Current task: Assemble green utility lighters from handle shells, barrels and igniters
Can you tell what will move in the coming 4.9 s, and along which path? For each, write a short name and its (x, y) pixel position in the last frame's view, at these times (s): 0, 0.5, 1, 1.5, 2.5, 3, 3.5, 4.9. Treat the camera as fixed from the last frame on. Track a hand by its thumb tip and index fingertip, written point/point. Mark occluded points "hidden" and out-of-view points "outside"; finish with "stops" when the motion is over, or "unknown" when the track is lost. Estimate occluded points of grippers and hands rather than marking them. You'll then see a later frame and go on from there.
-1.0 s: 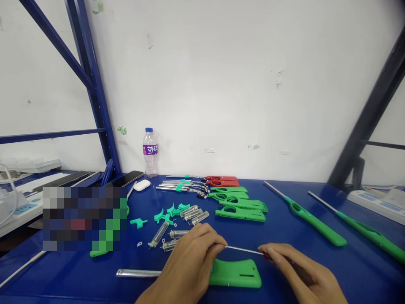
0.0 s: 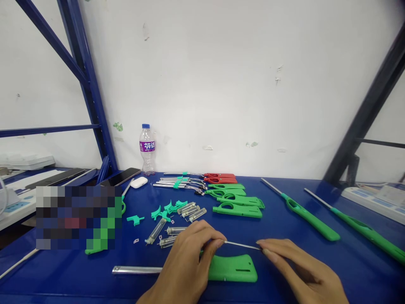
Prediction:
red-handled screwdriver: (254, 247) (264, 251) (278, 246) (261, 239) (230, 240) (229, 243) (228, 247) (233, 240)
green utility lighter with metal barrel: (185, 269) (185, 269) (185, 269) (185, 269) hidden hidden (148, 279) (155, 275)
left hand: (217, 237)/(229, 247) (220, 248)/(238, 234) (238, 254)/(258, 231) (243, 260)/(260, 248) unknown
right hand: (265, 253)/(258, 244) (274, 251)/(273, 253) (288, 240)/(303, 227) (262, 233)/(256, 208) (237, 224)/(221, 209) unknown

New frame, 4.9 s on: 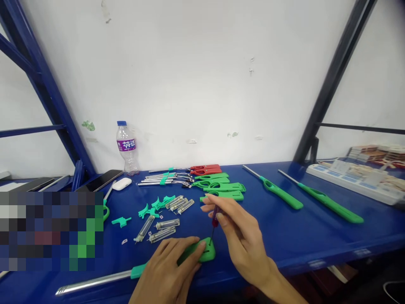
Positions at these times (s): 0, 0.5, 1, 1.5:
green utility lighter with metal barrel: (143, 269) (137, 276) stops
right hand: (219, 216)/(206, 199) (215, 220)/(208, 201) (211, 216)/(204, 201) (212, 222)/(206, 212)

